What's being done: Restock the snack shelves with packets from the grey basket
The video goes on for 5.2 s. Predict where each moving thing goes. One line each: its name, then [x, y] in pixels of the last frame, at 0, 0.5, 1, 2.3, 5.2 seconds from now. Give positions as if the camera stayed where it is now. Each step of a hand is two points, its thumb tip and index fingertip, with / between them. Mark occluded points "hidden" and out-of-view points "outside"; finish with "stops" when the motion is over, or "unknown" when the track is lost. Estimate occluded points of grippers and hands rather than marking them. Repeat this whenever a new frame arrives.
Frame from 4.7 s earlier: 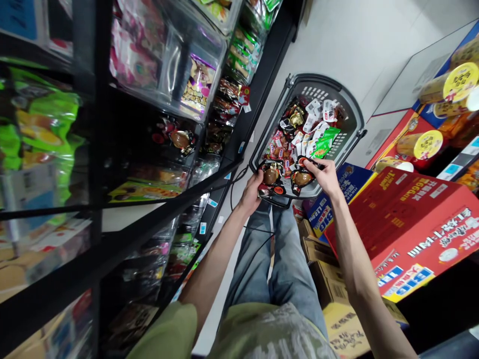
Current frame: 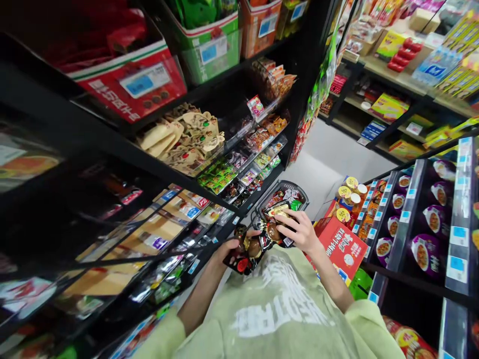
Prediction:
black braised-egg snack packets: [244, 251] [245, 256] [236, 267] [244, 262] hidden
black braised-egg snack packets: [275, 225] [278, 245] [283, 257] [280, 261] hidden
left hand: [238, 240]/[259, 237] [242, 248]/[260, 244] [231, 264]/[253, 261] [245, 257]/[260, 257] unknown
right hand: [281, 231]/[275, 231] [286, 246]/[277, 246] [295, 275]/[287, 241] [286, 236]/[284, 234] [251, 219]/[252, 221]

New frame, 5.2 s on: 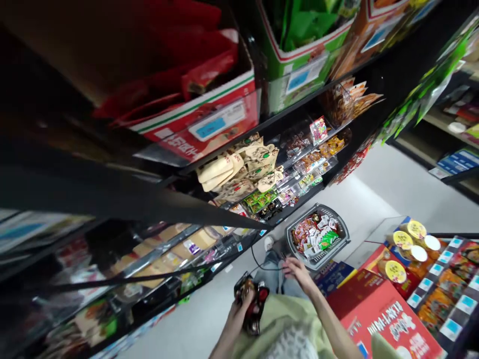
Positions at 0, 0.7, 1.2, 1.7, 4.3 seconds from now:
black braised-egg snack packets: hidden [287, 285] [270, 294] [259, 296] hidden
right hand: [285, 260]/[285, 259] [305, 273]/[313, 260] unknown

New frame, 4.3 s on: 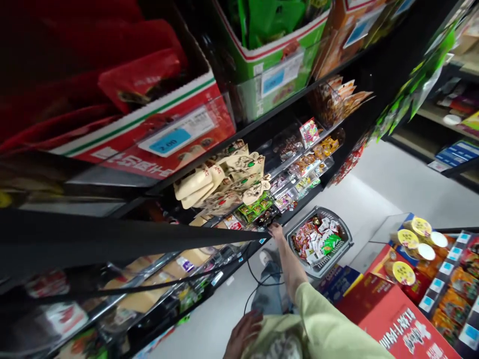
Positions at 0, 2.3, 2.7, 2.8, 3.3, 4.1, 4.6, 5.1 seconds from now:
black and gold snack packet: hidden [318, 221] [334, 236] [337, 242] [328, 309] outside outside outside
black snack packet with red logo: hidden hidden [328, 234] [329, 238] [310, 302] outside outside outside
right hand: [270, 221]/[271, 220] [315, 225]/[315, 222] [331, 241]/[335, 237] [334, 248]/[337, 244] [320, 321]/[324, 317] outside outside outside

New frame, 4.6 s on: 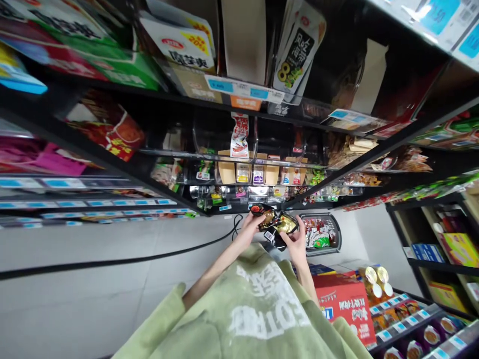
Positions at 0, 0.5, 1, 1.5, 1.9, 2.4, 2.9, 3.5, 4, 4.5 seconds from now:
black and gold snack packet: [285, 225] [280, 229] [279, 236] [280, 229] [280, 231] [281, 233] [252, 240] [251, 237] [246, 237] [257, 231]
black snack packet with red logo: [264, 217] [261, 221] [258, 224] [257, 229] [257, 241] [249, 233] [250, 239] [248, 233] [244, 234] [254, 228]
right hand: [281, 233]/[296, 216] [276, 236]/[281, 228] [274, 233]/[278, 227] [273, 224]/[276, 223] [268, 225]/[273, 225] [290, 224]/[282, 226] [258, 252]/[253, 249] [268, 242]/[264, 241] [253, 242]/[251, 244] [265, 239]/[268, 235]

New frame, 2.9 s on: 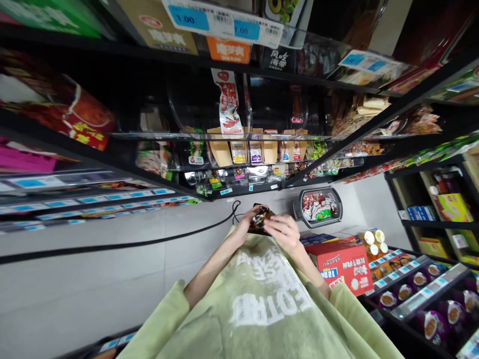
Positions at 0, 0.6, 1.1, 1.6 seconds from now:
black and gold snack packet: [260, 219] [258, 216] [253, 217] [264, 210]
black snack packet with red logo: [257, 218] [255, 214] [251, 214] [260, 207]
left hand: [260, 210]/[266, 207] [260, 207]/[254, 193] [251, 203]/[250, 193] [269, 215]/[261, 212]
right hand: [268, 231]/[263, 228] [277, 220]/[272, 219] [261, 222]/[259, 223] [273, 217]/[275, 213]

